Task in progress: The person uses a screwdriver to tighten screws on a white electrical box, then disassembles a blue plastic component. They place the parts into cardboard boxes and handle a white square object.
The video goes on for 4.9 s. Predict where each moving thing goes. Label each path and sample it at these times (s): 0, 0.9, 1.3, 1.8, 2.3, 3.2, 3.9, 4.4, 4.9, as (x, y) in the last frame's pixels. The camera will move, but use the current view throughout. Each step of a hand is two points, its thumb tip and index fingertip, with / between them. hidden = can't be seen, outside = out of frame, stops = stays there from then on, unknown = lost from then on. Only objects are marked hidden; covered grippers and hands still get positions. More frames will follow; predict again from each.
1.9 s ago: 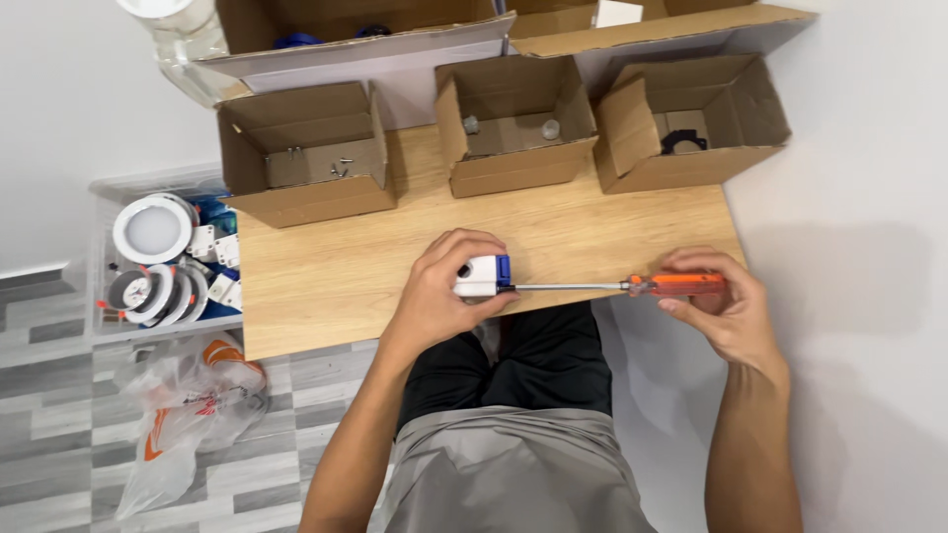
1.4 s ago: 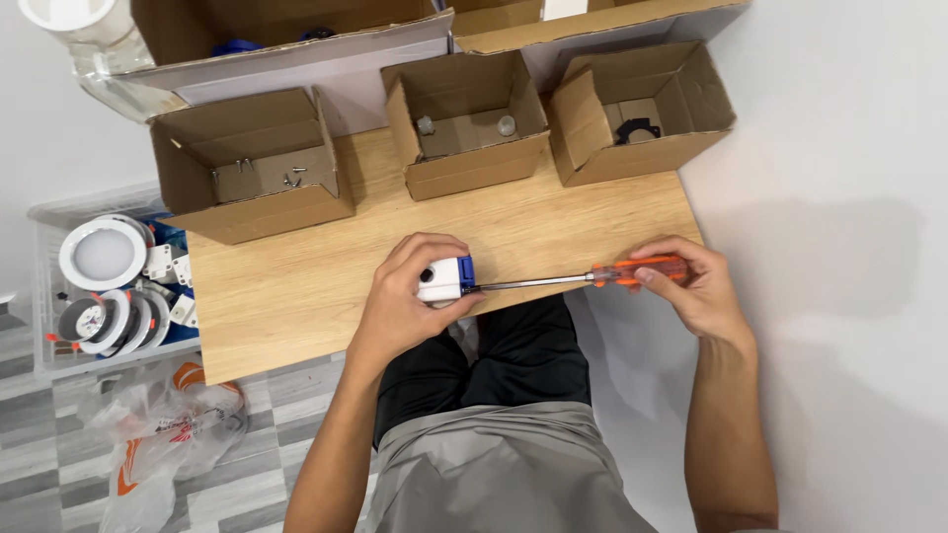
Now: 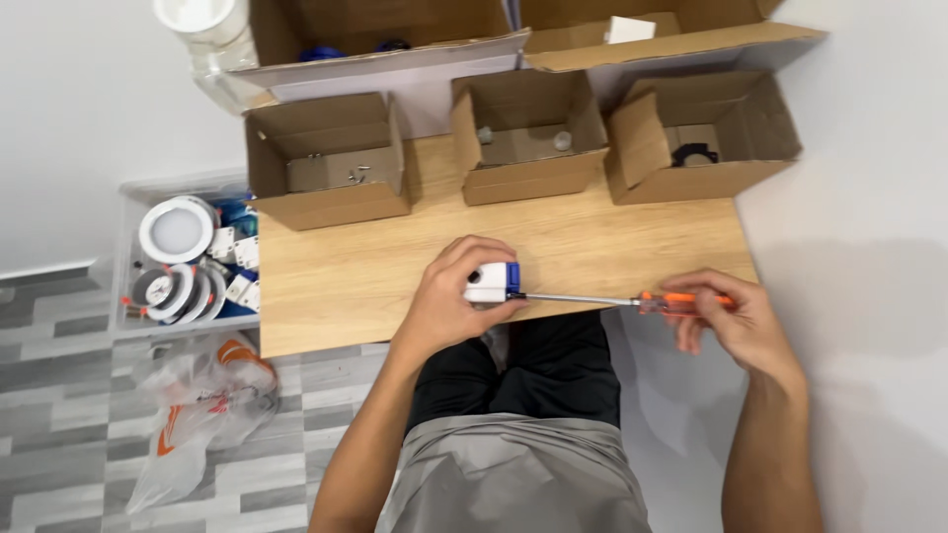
orange-handled screwdriver: (637, 302) (639, 302) (642, 294) (642, 302) (639, 303) (638, 319) (592, 302) (474, 320) (439, 334)
small metal screw: hidden hidden hidden hidden (519, 296) (518, 296) (483, 230) (396, 204) (349, 238)
left hand: (528, 300)/(515, 263) (527, 301)/(512, 263) (527, 301)/(512, 263) (527, 301)/(512, 264) (527, 303)/(512, 265) (522, 301)/(512, 264) (438, 268)/(481, 219) (366, 237)/(419, 202) (339, 215)/(357, 213)
right hand: (695, 290)/(668, 288) (693, 290)/(671, 295) (690, 316)/(701, 294) (690, 307)/(680, 287) (674, 329)/(688, 290) (681, 320)/(668, 318) (644, 341)/(636, 310) (503, 385)/(501, 329) (461, 392)/(450, 347)

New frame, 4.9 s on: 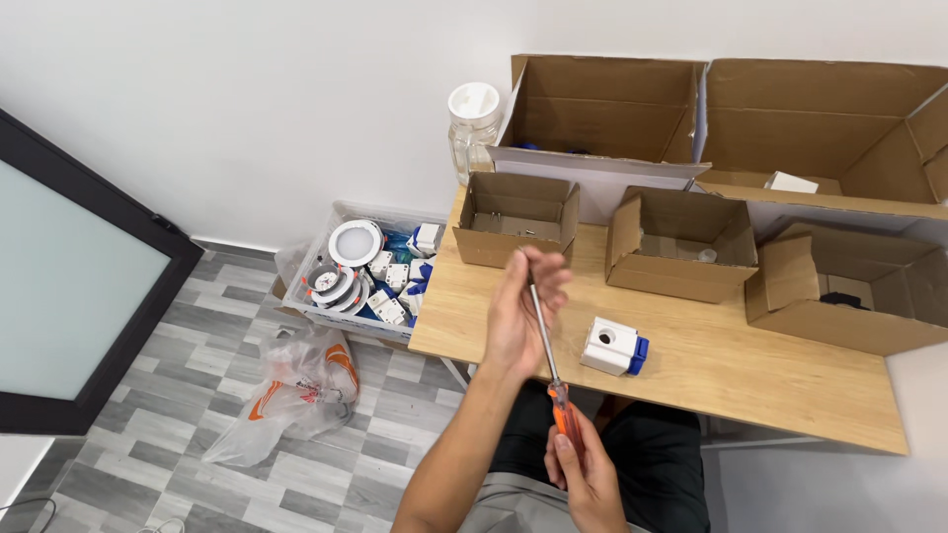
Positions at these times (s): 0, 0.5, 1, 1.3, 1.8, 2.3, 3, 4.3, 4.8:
orange-handled screwdriver: (554, 379) (595, 408) (691, 452) (769, 429) (770, 425) (755, 411) (747, 407) stops
left hand: (526, 254)/(543, 255) (533, 175)/(526, 164) (623, 364)/(626, 320) (622, 370)/(630, 326) (605, 357)/(632, 327) (638, 371)/(637, 321) (631, 367)/(640, 328) stops
right hand: (560, 437)/(558, 395) (609, 470)/(596, 428) (754, 508)/(717, 463) (832, 499)/(816, 454) (830, 460)/(817, 449) (806, 435)/(800, 429) (801, 429)/(791, 420) (800, 422)/(789, 419) (802, 421)/(790, 419)

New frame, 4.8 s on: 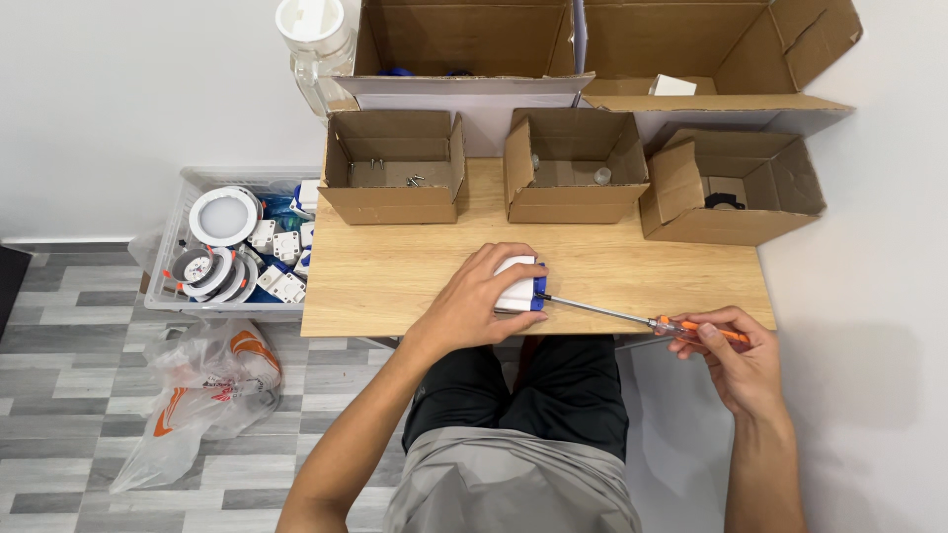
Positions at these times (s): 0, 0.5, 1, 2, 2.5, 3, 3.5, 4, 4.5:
right hand: (701, 327)/(690, 326) (703, 314)/(685, 326) (691, 333)/(692, 315) (689, 336)/(701, 319) (696, 316)/(687, 312) (686, 341)/(691, 299) (695, 338)/(706, 321) (700, 315)/(684, 320) (686, 342)/(696, 311)

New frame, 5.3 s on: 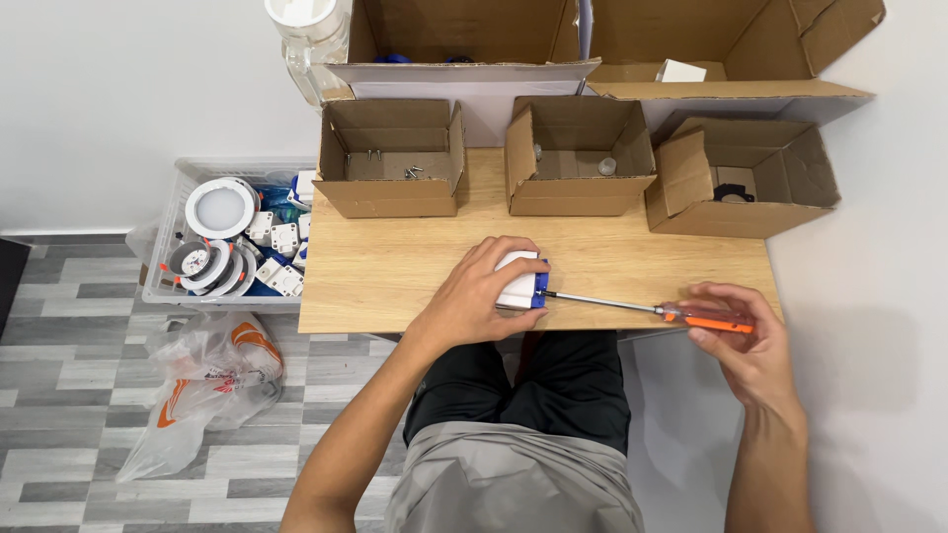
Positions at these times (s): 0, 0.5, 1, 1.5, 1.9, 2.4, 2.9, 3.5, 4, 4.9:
orange-handled screwdriver: (656, 309) (657, 310) (656, 318) (657, 317) (657, 318) (662, 313) (589, 305) (526, 346) (544, 355) (667, 317)
small metal screw: (541, 293) (540, 292) (539, 293) (541, 293) (539, 293) (545, 276) (506, 204) (483, 234) (423, 146) hidden
left hand: (544, 312)/(547, 271) (544, 311)/(547, 271) (544, 310)/(547, 270) (544, 310)/(547, 270) (544, 310)/(547, 270) (542, 300)/(542, 245) (448, 226)/(505, 208) (475, 238)/(495, 233) (425, 154)/(418, 144) (551, 311)/(542, 254)
right hand: (693, 335)/(709, 295) (701, 334)/(708, 318) (708, 316)/(688, 319) (691, 346)/(708, 310) (708, 328)/(698, 317) (709, 340)/(715, 324) (623, 359)/(630, 321) (535, 402)/(527, 363) (561, 409)/(549, 370) (733, 356)/(729, 342)

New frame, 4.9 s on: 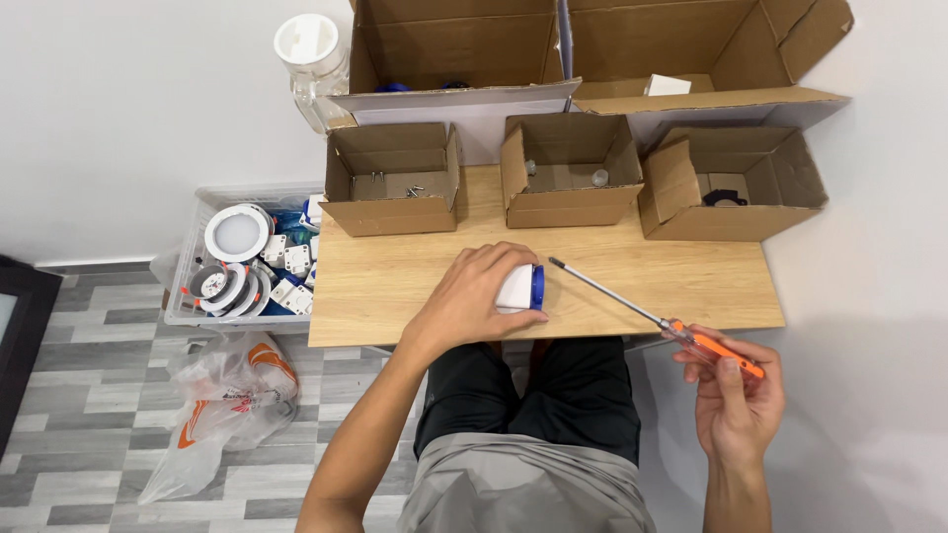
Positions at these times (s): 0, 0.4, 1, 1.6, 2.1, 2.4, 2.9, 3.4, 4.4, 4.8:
left hand: (546, 321)/(535, 266) (551, 322)/(528, 283) (542, 315)/(534, 290) (539, 314)/(539, 292) (536, 313)/(540, 293) stops
right hand: (728, 361)/(724, 347) (735, 358)/(732, 350) (731, 354)/(726, 346) (709, 336)/(706, 341) (693, 353)/(706, 344) (699, 318)/(677, 333) (692, 337)/(699, 321) (691, 326)/(675, 337) (697, 324)/(688, 320) (685, 347)/(701, 319)

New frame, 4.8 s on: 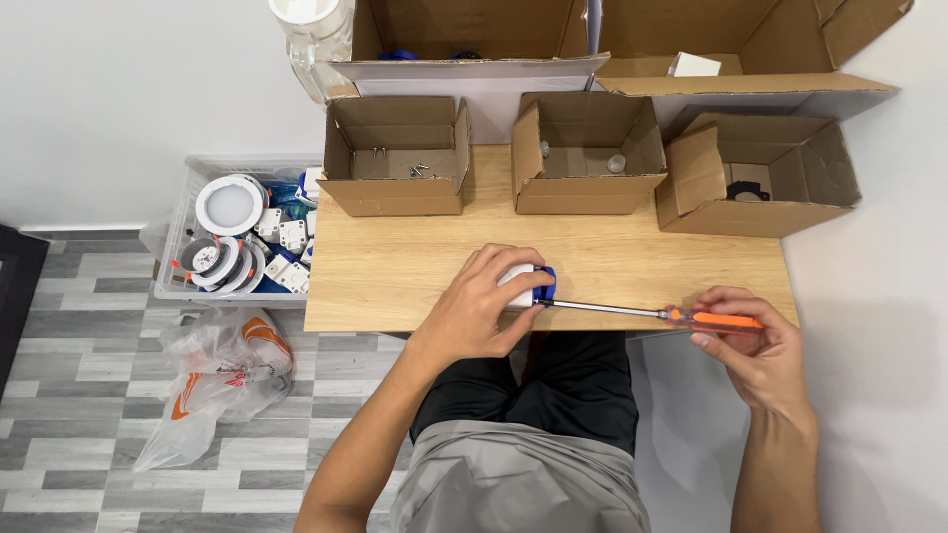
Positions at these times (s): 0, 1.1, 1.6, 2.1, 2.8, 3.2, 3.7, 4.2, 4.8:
orange-handled screwdriver: (661, 314) (660, 318) (661, 317) (661, 318) (667, 314) (671, 319) (684, 322) (679, 257) (659, 249)
white electrical box with blue cap: (526, 286) (526, 285) (526, 285) (524, 284) (523, 285) (523, 284) (524, 286) (521, 285) (521, 264)
left hand: (538, 303)/(550, 283) (536, 303)/(549, 283) (536, 303)/(550, 283) (534, 304)/(549, 282) (533, 303)/(541, 299) (534, 304)/(543, 302) (540, 306)/(540, 302) (512, 234)/(516, 225) (543, 294)/(535, 245)
right hand: (696, 344)/(716, 316) (717, 311)/(695, 315) (700, 344)/(717, 306) (703, 345)/(718, 330) (710, 342)/(732, 314) (722, 336)/(732, 322) (738, 351)/(760, 340) (740, 265)/(745, 255) (728, 247)/(723, 243)

